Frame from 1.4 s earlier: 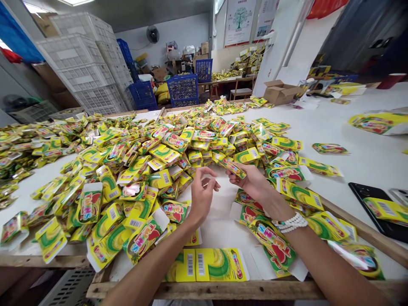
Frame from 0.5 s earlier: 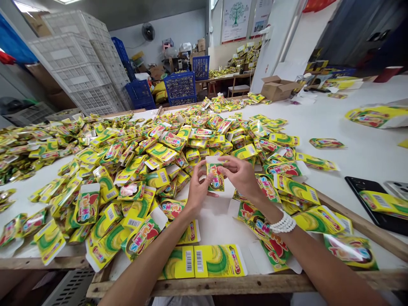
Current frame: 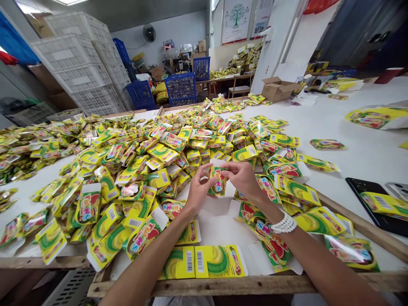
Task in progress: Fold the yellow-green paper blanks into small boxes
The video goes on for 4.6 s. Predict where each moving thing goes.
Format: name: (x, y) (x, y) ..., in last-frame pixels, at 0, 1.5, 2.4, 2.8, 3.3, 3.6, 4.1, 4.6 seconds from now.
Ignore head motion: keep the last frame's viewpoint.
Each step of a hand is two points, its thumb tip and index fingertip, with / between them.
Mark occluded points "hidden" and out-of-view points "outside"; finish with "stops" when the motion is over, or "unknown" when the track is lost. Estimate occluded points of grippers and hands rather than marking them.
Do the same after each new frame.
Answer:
yellow-green paper box: (218, 179) (215, 177) (210, 177) (207, 178) (205, 178) (206, 178) (206, 177) (216, 180)
left hand: (221, 177)/(213, 164) (220, 185)/(214, 167) (212, 187)/(211, 167) (207, 184)/(203, 166) (205, 184)/(203, 167) (208, 184)/(204, 167) (208, 184)/(204, 166) (221, 182)/(215, 163)
right hand: (221, 171)/(217, 170) (218, 163)/(217, 167) (213, 173)/(210, 168) (213, 180)/(203, 166) (214, 185)/(201, 165) (215, 180)/(205, 161) (214, 174)/(209, 167) (214, 176)/(218, 184)

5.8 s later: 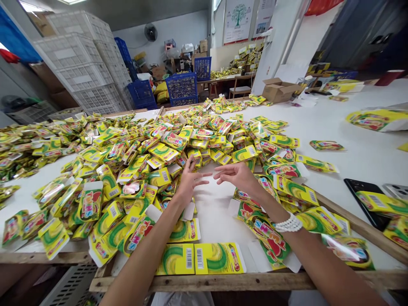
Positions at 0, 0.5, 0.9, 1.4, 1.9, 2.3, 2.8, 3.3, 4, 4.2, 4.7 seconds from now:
yellow-green paper box: hidden (224, 162) (214, 164) (215, 171) (218, 178) (218, 176) (218, 178) (212, 175) stops
left hand: (205, 176)/(194, 151) (215, 191)/(231, 171) (217, 174)/(212, 165) (219, 173)/(206, 159) (223, 177)/(213, 169) (224, 175)/(209, 161) (220, 174)/(210, 170) (221, 177)/(206, 165) (216, 184)/(212, 169) (214, 185)/(213, 168) (209, 185)/(208, 167)
right hand: (217, 176)/(214, 170) (227, 159)/(223, 156) (218, 171)/(213, 163) (215, 170)/(216, 153) (215, 171)/(212, 167) (219, 168)/(217, 163) (217, 167)/(216, 155) (214, 170)/(217, 167) (217, 170)/(215, 166) (216, 171)/(215, 167) (214, 177)/(206, 167)

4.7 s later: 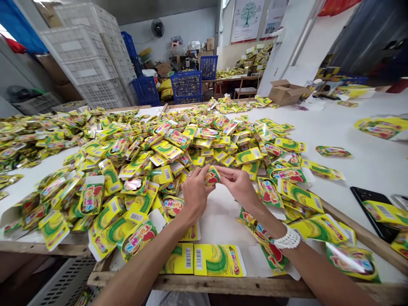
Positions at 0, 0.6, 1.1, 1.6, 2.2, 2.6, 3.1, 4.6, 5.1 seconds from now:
yellow-green paper box: (212, 176) (212, 176) (216, 177) (209, 175) (221, 176) (221, 179) (221, 179) hidden hidden
left hand: (209, 185)/(209, 167) (211, 185)/(209, 167) (210, 187)/(213, 168) (206, 180)/(206, 164) (220, 178)/(222, 169) (216, 176)/(217, 178) (212, 177)/(213, 171) (207, 181)/(202, 161) (208, 189)/(224, 182)
right hand: (216, 177)/(208, 167) (213, 177)/(210, 173) (215, 170)/(216, 180) (211, 181)/(204, 166) (222, 174)/(216, 160) (220, 176)/(212, 169) (219, 178)/(216, 174) (228, 168)/(224, 164) (220, 167)/(221, 164)

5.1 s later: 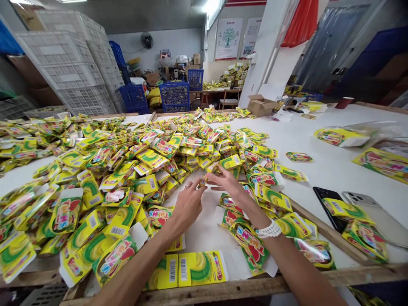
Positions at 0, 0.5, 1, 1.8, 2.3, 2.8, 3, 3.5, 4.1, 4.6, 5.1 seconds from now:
left hand: (195, 196)/(210, 189) (203, 181)/(195, 168) (206, 179)/(192, 163) (206, 186)/(198, 183) (204, 183)/(194, 173) (200, 178)/(199, 179) (200, 179)/(200, 180) (198, 182)/(202, 186) (196, 182)/(200, 185) (198, 183)/(200, 191) (184, 187)/(190, 179)
right hand: (205, 175)/(206, 172) (205, 179)/(208, 164) (204, 178)/(205, 161) (204, 186)/(204, 178) (210, 170)/(208, 168) (205, 176)/(204, 176) (205, 178)/(203, 179) (207, 182)/(201, 181) (210, 181)/(201, 183) (206, 185)/(204, 183) (207, 178)/(211, 186)

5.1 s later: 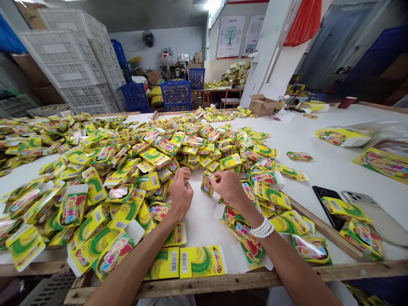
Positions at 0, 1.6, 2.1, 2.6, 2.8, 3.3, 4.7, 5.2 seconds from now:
yellow-green paper box: (165, 145) (165, 145) (177, 155) (199, 176) (200, 178) (205, 174) (205, 185) (207, 185)
left hand: (185, 185)/(191, 177) (185, 185)/(179, 165) (188, 182)/(187, 166) (200, 181)/(199, 180) (199, 185)/(197, 181) (199, 176)/(193, 167) (201, 183)/(199, 176) (203, 179)/(202, 177)
right hand: (207, 176)/(211, 184) (208, 184)/(200, 182) (208, 184)/(201, 183) (207, 177)/(207, 167) (205, 184)/(203, 174) (204, 184)/(202, 178) (210, 170)/(209, 171) (205, 177)/(205, 175)

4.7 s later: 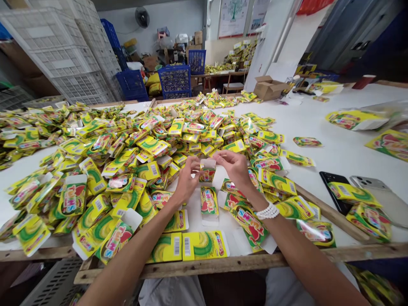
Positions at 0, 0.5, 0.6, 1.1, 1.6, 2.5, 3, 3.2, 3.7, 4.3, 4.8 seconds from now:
yellow-green paper box: (209, 203) (209, 203) (209, 203) (209, 203) (209, 203) (209, 203) (210, 186) (197, 165) (204, 168) (205, 170) (206, 172)
left hand: (203, 170)/(200, 163) (205, 166)/(204, 164) (204, 165)/(204, 165) (201, 166)/(205, 168) (201, 167)/(203, 170) (200, 187)/(215, 181) (207, 194)/(210, 180) (200, 165)/(196, 165) (207, 169)/(193, 162) (198, 170)/(201, 169) (202, 164)/(199, 160)
right hand: (212, 156)/(211, 157) (207, 163)/(206, 162) (206, 164)/(205, 163) (210, 168)/(206, 166) (212, 166)/(205, 164) (232, 152)/(228, 142) (213, 159)/(216, 158) (207, 165)/(206, 153) (204, 168)/(210, 161) (207, 163)/(205, 155) (208, 161)/(207, 160)

